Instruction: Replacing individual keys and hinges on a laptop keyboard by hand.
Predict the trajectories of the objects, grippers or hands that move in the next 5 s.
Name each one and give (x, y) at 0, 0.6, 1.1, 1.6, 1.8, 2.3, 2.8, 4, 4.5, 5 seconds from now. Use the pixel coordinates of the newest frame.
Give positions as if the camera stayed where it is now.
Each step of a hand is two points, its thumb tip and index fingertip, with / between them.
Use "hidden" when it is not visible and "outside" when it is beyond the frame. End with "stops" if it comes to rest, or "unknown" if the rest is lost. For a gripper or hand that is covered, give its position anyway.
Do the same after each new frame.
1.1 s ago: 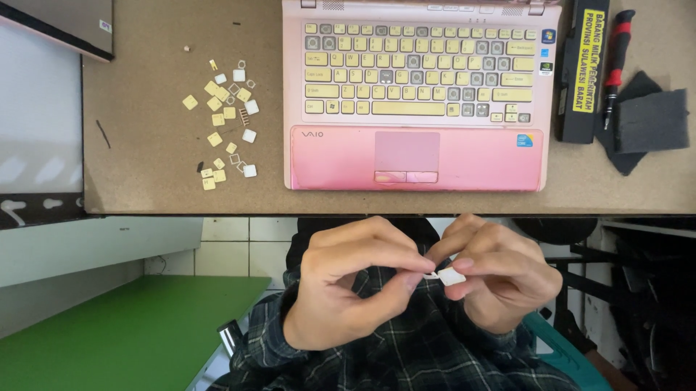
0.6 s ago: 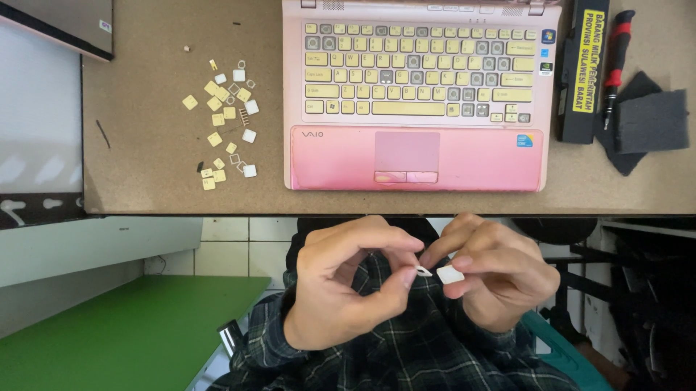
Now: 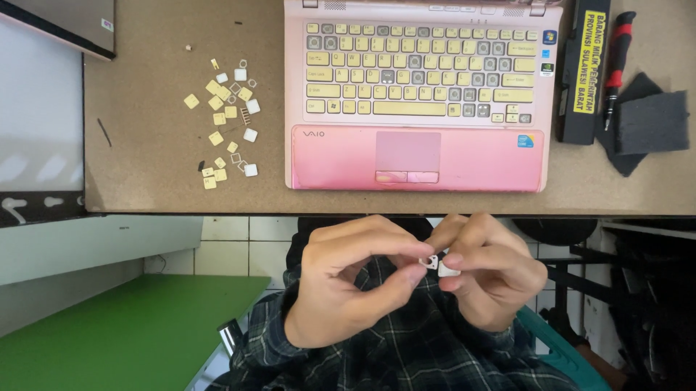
white square keycap: (447, 268) hidden hidden hidden hidden hidden hidden hidden hidden (434, 224)
small white plastic key hinge: (430, 262) (426, 251) hidden hidden hidden hidden (416, 242) (405, 236) (402, 237) (395, 197)
left hand: (424, 261)/(430, 252) (421, 248)/(425, 248) (413, 229)/(423, 235) (401, 223)/(420, 227) (412, 222)/(423, 226) (419, 224)/(427, 228) (414, 246)/(416, 241) (394, 248)/(401, 249) (390, 239)/(396, 241) (399, 215)/(398, 201)
right hand: (445, 279)/(446, 261) (433, 252)/(435, 251) (420, 234)/(425, 230) (415, 218)/(422, 222) (420, 216)/(427, 220) (427, 219)/(436, 218) (420, 240)/(423, 239) (408, 244)/(405, 241) (406, 231)/(409, 229) (397, 199)/(399, 205)

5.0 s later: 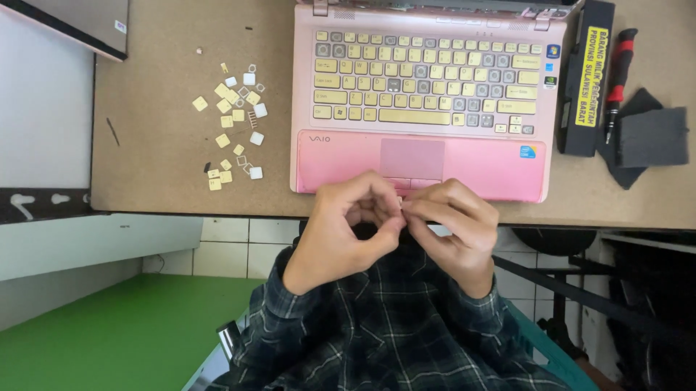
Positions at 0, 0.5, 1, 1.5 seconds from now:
white square keycap: (439, 229) (434, 232) (436, 250) (450, 255)
small white plastic key hinge: (401, 202) (405, 220) (418, 249) (421, 251)
left hand: (405, 220)/(404, 206) (403, 226)/(415, 213) (419, 258)/(416, 243) (417, 250)/(422, 235)
right hand: (403, 204)/(404, 209) (440, 218)/(430, 216) (425, 262)/(428, 238) (431, 250)/(430, 250)

